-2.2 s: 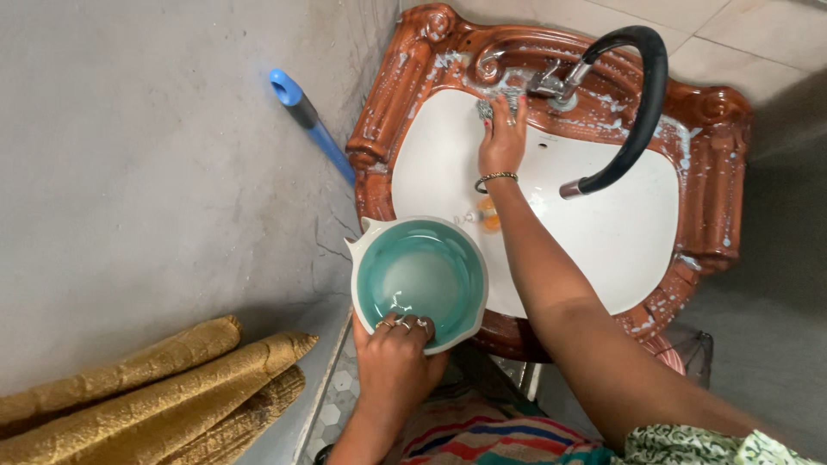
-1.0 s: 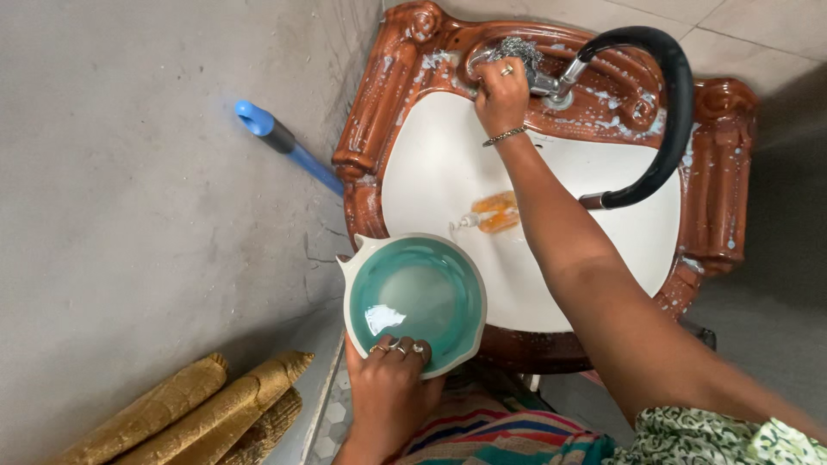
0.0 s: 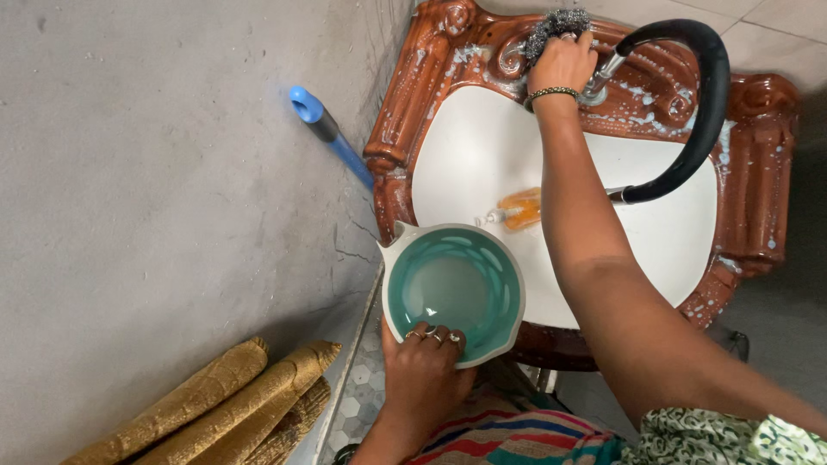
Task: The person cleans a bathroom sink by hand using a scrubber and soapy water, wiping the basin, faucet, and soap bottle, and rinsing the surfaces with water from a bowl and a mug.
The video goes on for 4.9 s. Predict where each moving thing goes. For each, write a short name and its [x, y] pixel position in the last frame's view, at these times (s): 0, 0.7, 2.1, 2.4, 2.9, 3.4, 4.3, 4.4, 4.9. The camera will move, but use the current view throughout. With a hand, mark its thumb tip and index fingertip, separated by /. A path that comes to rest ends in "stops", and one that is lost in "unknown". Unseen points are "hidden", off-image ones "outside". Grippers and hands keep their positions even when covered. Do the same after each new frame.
teal and white plastic mug: [454, 294] [451, 301] [448, 296] [446, 295] [443, 296] [436, 301] [447, 301] [447, 301] [437, 299]
steel wool scrubber: [557, 32] [570, 37] [592, 130] [652, 112] [664, 134] stops
orange soap pump bottle: [518, 209] [518, 209] [518, 209] [518, 209] [518, 209] [508, 231] [484, 59] [488, 67] [494, 102]
chrome faucet lever: [582, 79] [582, 79] [582, 79] [582, 79] [574, 93] [592, 122] stops
left hand: [472, 357]/[458, 343] [466, 365]/[455, 352] [462, 359]/[453, 344] [463, 360]/[450, 345] [460, 355]/[450, 344] [453, 363]/[444, 348] [469, 363]/[453, 350] [467, 361]/[452, 349] [454, 362]/[444, 347]
right hand: [551, 60]/[552, 53] [570, 63]/[588, 50] [587, 145]/[601, 116] [634, 134]/[640, 105] [573, 92]/[551, 67] [518, 237]/[492, 195] [473, 54]/[519, 6] [472, 66]/[539, 16] [619, 119]/[659, 88]

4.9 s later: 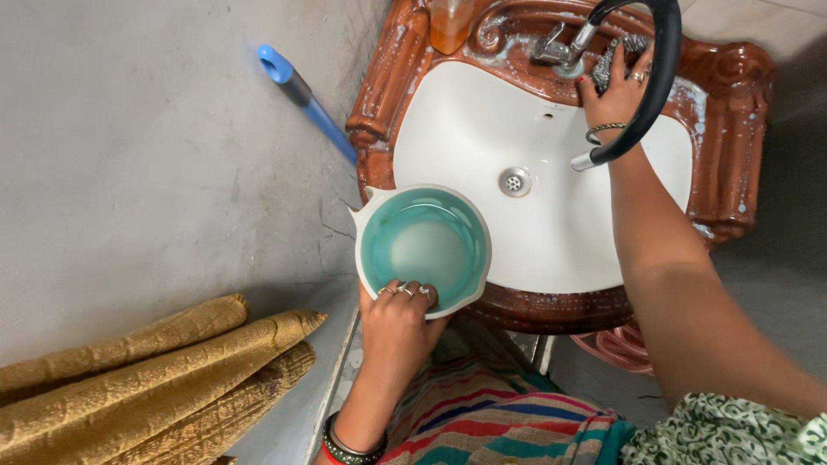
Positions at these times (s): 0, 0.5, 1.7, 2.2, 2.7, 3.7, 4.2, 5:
teal and white plastic mug: [423, 251] [408, 287] [462, 290] [465, 297] [453, 291] [441, 293] [442, 285] [439, 272]
steel wool scrubber: [620, 65] [479, 230] [449, 206] [461, 124] [520, 227] [448, 158] [484, 183] [506, 240]
left hand: [444, 311]/[432, 297] [423, 352]/[423, 343] [464, 358]/[465, 351] [460, 373]/[461, 352] [457, 368]/[450, 345] [449, 359]/[440, 348] [452, 350]/[443, 339] [452, 337]/[440, 327]
right hand: [588, 79]/[622, 44] [486, 243]/[464, 225] [456, 194]/[452, 160] [459, 152]/[462, 116] [535, 260]/[509, 235] [431, 164]/[448, 137] [464, 184]/[479, 159] [521, 220]/[521, 196]

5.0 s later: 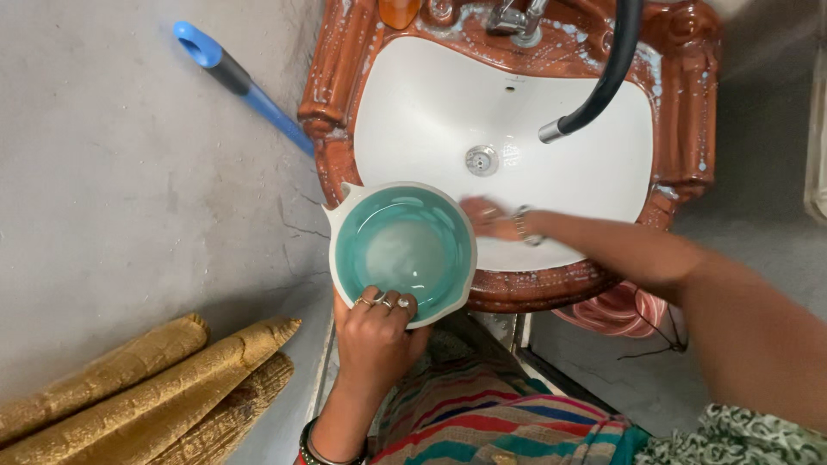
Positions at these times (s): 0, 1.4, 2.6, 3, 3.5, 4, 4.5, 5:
teal and white plastic mug: [402, 253] [411, 248] [410, 246] [414, 250] [428, 255] [431, 256] [430, 255] [432, 250]
steel wool scrubber: [478, 213] [551, 198] [556, 220] [545, 263] [553, 281] [567, 288] [626, 264] [521, 246]
left hand: [421, 318]/[407, 309] [434, 305]/[417, 296] [432, 306]/[419, 295] [438, 306]/[424, 302] [447, 317]/[434, 312] [455, 317]/[438, 313] [443, 322]/[438, 310] [450, 311]/[437, 308]
right hand: [496, 192]/[494, 167] [539, 208]/[548, 206] [539, 237]/[528, 226] [534, 283]/[526, 255] [521, 311]/[524, 279] [534, 312]/[540, 285] [597, 275]/[613, 247] [512, 251]/[516, 255]

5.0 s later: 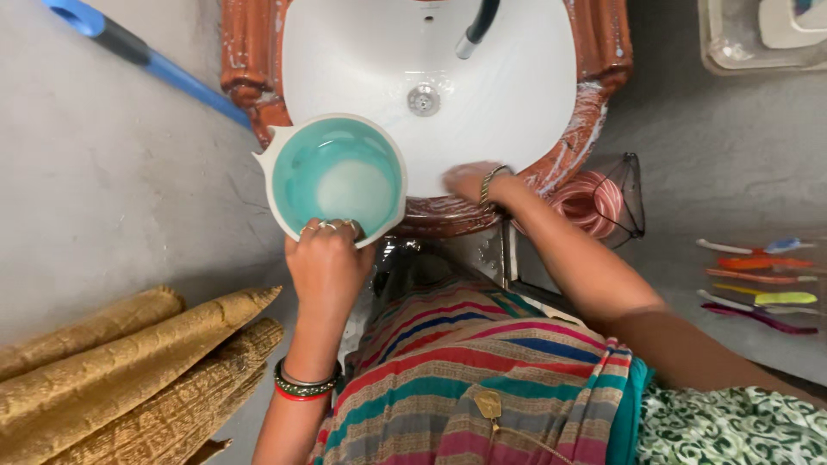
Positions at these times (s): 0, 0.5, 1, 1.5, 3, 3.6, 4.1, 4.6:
teal and white plastic mug: [336, 181] [336, 183] [330, 187] [327, 186] [320, 259] [346, 230] [366, 234] [378, 226]
steel wool scrubber: [463, 181] [541, 20] [540, 39] [531, 78] [416, 179] [434, 154] [340, 104] [331, 69]
left hand: [370, 238]/[355, 237] [365, 236]/[353, 232] [356, 240]/[347, 238] [351, 236]/[345, 230] [348, 317]/[332, 304] [364, 292]/[352, 279] [375, 289]/[365, 280] [379, 280]/[376, 277]
right hand: [453, 187]/[462, 191] [517, 73]/[508, 42] [501, 83]/[498, 54] [506, 117]/[500, 105] [411, 206]/[393, 179] [448, 178]/[417, 165] [336, 115]/[322, 75] [322, 81]/[320, 41]

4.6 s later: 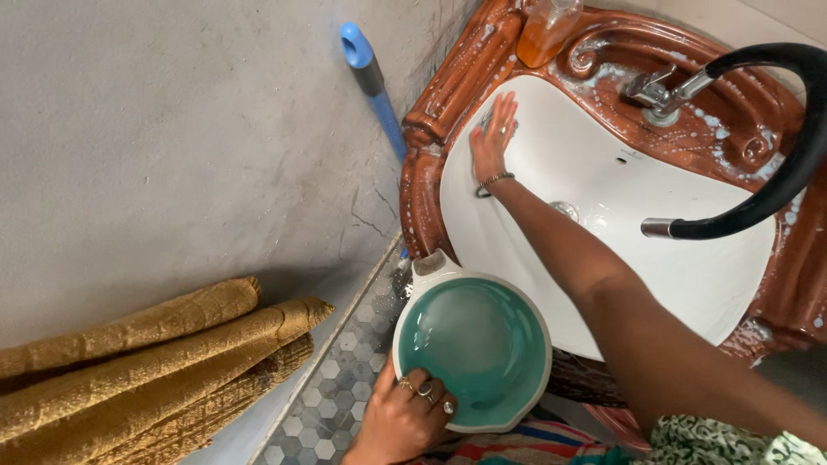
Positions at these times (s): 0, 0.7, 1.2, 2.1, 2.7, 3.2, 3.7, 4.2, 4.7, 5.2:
teal and white plastic mug: [472, 350] [484, 344] [481, 337] [469, 340] [462, 336] [473, 333] [463, 335] [472, 339] [469, 342] [469, 330]
steel wool scrubber: [492, 124] [527, 84] [545, 166] [584, 128] [574, 108] [609, 169] [614, 227] [527, 190] [495, 188] [595, 214]
left hand: [445, 405]/[443, 399] [456, 395]/[451, 390] [456, 388]/[453, 383] [442, 391]/[439, 387] [435, 389]/[433, 381] [445, 389]/[445, 378] [434, 389]/[435, 378] [442, 395]/[442, 382] [442, 393]/[437, 386] [440, 386]/[439, 377]
right hand: [477, 128]/[502, 95] [492, 116]/[507, 76] [529, 190]/[521, 157] [564, 137]/[597, 101] [557, 124]/[589, 77] [561, 179]/[602, 146] [583, 247]/[586, 212] [502, 206]/[509, 171] [475, 190]/[492, 159] [562, 231]/[577, 197]

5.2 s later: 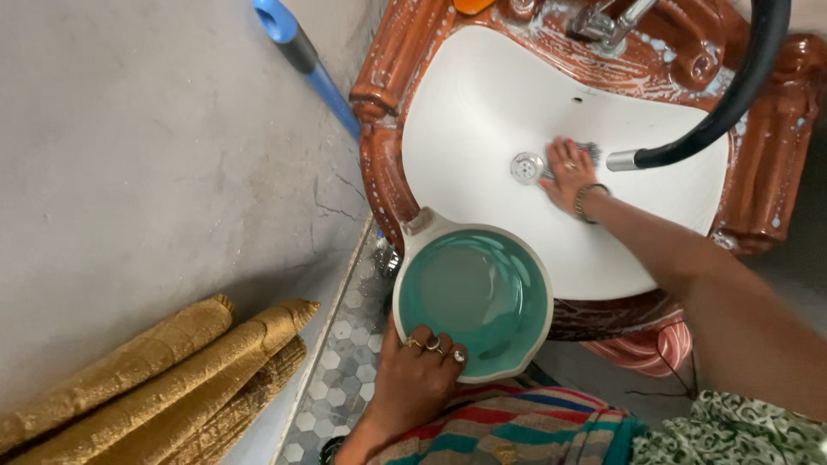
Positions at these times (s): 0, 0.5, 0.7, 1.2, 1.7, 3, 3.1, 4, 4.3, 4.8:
steel wool scrubber: [572, 159] [565, 165] [513, 165] [598, 161] [523, 139] [535, 67] [556, 84] [635, 116] [643, 93] [550, 18]
right hand: [543, 182]/[552, 145] [535, 186]/[538, 149] [485, 173]/[502, 141] [590, 190]/[578, 161] [510, 166]/[498, 135] [534, 100]/[513, 64] [554, 116]/[532, 84] [652, 133]/[619, 121] [617, 105]/[660, 68] [511, 14]/outside

